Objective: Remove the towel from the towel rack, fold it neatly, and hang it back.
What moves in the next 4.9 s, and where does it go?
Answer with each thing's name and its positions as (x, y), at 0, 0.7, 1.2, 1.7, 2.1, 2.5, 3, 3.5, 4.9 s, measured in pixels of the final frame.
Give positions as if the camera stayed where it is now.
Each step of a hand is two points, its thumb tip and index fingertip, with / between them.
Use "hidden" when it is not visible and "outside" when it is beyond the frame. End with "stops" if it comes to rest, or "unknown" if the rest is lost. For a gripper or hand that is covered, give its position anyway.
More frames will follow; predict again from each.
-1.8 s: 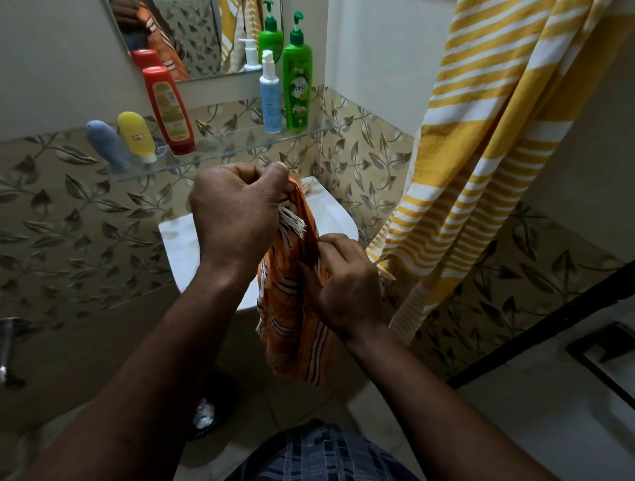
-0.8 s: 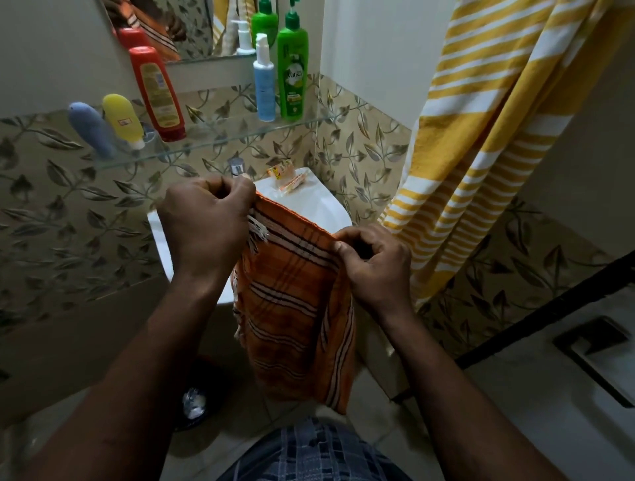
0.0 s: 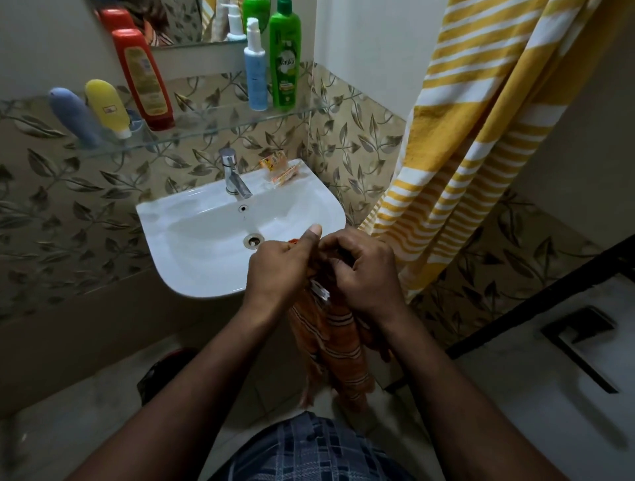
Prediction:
orange plaid towel: (332, 332) (291, 322) (302, 273) (298, 277) (284, 278) (285, 279) (289, 273) (296, 269) (330, 310)
left hand: (312, 226)/(314, 267) (295, 227)/(310, 259) (265, 166)/(294, 190) (268, 150)/(298, 181) (264, 148)/(292, 177) (260, 149)/(288, 181) (230, 153)/(263, 173) (226, 143)/(259, 170) (261, 235)/(261, 266)
right hand: (332, 253)/(324, 245) (339, 273)/(332, 262) (348, 240)/(349, 235) (328, 233)/(334, 216) (302, 239)/(309, 217) (299, 238)/(313, 235) (336, 246)/(340, 253) (343, 238)/(353, 240) (358, 229)/(353, 223)

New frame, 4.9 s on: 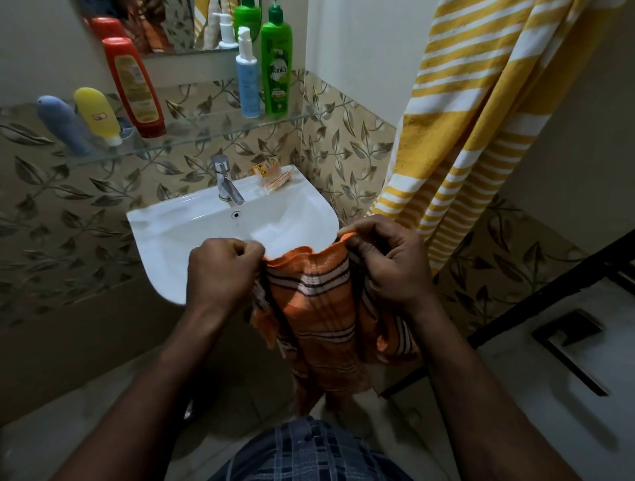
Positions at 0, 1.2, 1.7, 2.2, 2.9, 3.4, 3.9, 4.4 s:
orange plaid towel: (322, 317) (315, 322) (324, 345) (329, 341) (315, 331) (290, 317) (287, 289) (270, 292)
left hand: (253, 243)/(253, 274) (249, 245)/(246, 266) (341, 257)/(334, 244) (339, 259)/(331, 253) (318, 246)/(317, 249) (292, 216)/(292, 218) (242, 200)/(243, 204) (247, 196)/(246, 201)
right hand: (350, 236)/(344, 230) (373, 236)/(357, 224) (351, 249)/(347, 240) (339, 252)/(343, 247) (343, 258)/(348, 249) (364, 274)/(354, 260) (386, 267)/(373, 257) (352, 268)/(367, 247)

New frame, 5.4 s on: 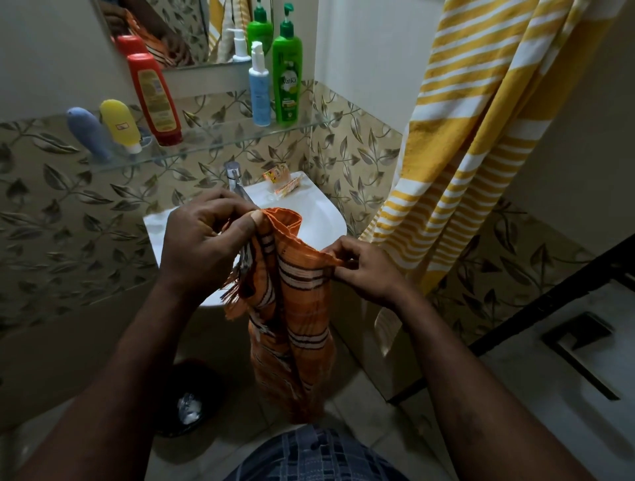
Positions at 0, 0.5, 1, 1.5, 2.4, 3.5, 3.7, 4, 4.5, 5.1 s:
orange plaid towel: (291, 307) (284, 299) (291, 292) (285, 295) (301, 309) (298, 303) (296, 308) (298, 308) (287, 294) (283, 298)
left hand: (255, 212)/(260, 217) (236, 219)/(237, 223) (234, 219)/(233, 222) (233, 222)/(231, 222) (248, 236)/(251, 237) (251, 224)/(249, 226) (243, 226)/(241, 227) (237, 224)/(235, 225) (228, 209)/(226, 211) (227, 220)/(225, 220)
right hand: (332, 270)/(328, 262) (375, 251)/(388, 238) (386, 242)/(383, 234) (378, 245)/(384, 245) (391, 257)/(401, 256) (387, 260)/(385, 261) (389, 259)/(388, 254) (388, 257)/(390, 253) (379, 269)/(371, 256) (379, 267)/(390, 265)

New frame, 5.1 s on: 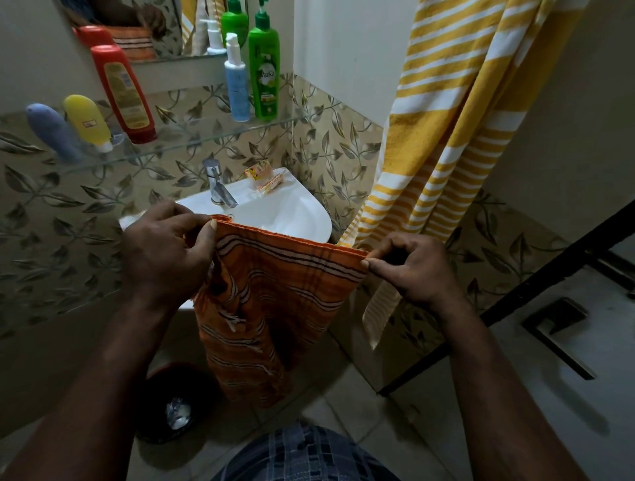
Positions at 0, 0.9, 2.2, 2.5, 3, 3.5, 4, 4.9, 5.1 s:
orange plaid towel: (268, 298) (326, 344) (295, 342) (306, 340) (308, 351) (296, 354) (308, 353) (284, 342) (281, 340)
left hand: (206, 220)/(204, 219) (283, 291)/(289, 291) (237, 288)/(246, 276) (275, 295)/(287, 287) (307, 288)/(291, 278) (298, 290)/(293, 282) (300, 293)/(296, 282) (279, 275)/(267, 268) (278, 266)/(263, 259)
right hand: (364, 262)/(376, 260) (365, 277)/(364, 275) (374, 300)/(357, 299) (327, 293)/(323, 286) (317, 293)/(323, 285) (306, 291)/(320, 286) (310, 291)/(314, 281) (320, 276)/(319, 265) (289, 299)/(295, 280)

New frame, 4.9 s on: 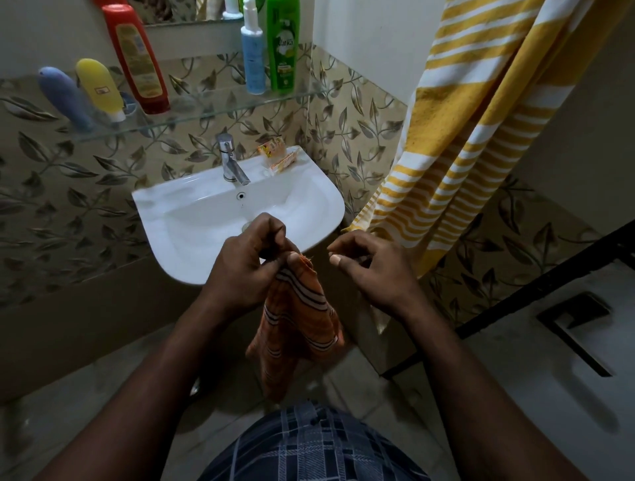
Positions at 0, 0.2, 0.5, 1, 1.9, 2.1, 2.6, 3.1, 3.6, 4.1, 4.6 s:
orange plaid towel: (295, 322) (292, 320) (290, 319) (293, 318) (261, 294) (254, 279) (269, 280) (287, 307) (287, 283) (294, 272) (284, 297)
left hand: (292, 255)/(280, 247) (291, 245)/(276, 237) (281, 235)/(268, 227) (285, 228)/(271, 220) (220, 184)/(197, 181) (219, 175)/(193, 171) (250, 179)/(226, 170) (214, 178)/(193, 178) (214, 198)/(199, 200) (231, 196)/(210, 200) (219, 200)/(203, 201)
right hand: (334, 258)/(332, 246) (301, 279)/(307, 260) (297, 266)/(310, 259) (291, 264)/(303, 255) (296, 335)/(311, 326) (297, 317)/(310, 287) (267, 252)/(281, 228) (308, 331)/(332, 306) (369, 261)/(378, 290) (399, 275)/(403, 292) (394, 294)/(384, 287)

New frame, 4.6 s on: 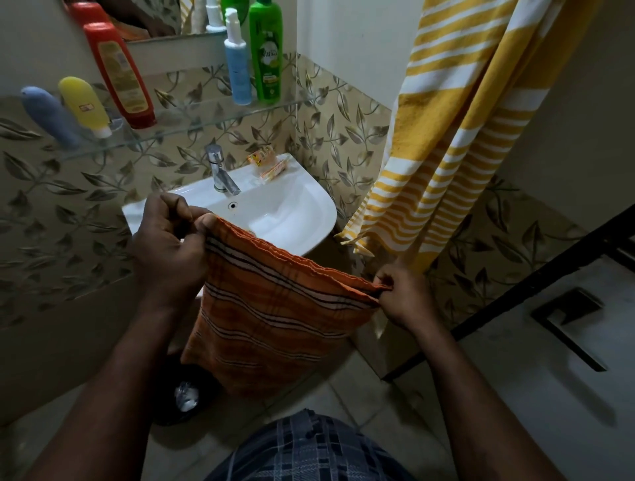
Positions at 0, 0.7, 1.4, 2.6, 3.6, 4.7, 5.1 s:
orange plaid towel: (276, 307) (308, 314) (297, 323) (283, 300) (291, 297) (291, 315) (298, 302)
left hand: (205, 214)/(188, 215) (207, 290)/(216, 280) (232, 283)/(246, 266) (217, 251)/(215, 255) (210, 259)/(219, 250) (208, 256)/(221, 241) (202, 245)/(217, 235)
right hand: (387, 298)/(377, 292) (395, 268)/(391, 267) (388, 282)/(368, 285) (376, 276)/(366, 276) (370, 261)/(375, 267) (378, 270)/(368, 267) (384, 248)/(376, 239)

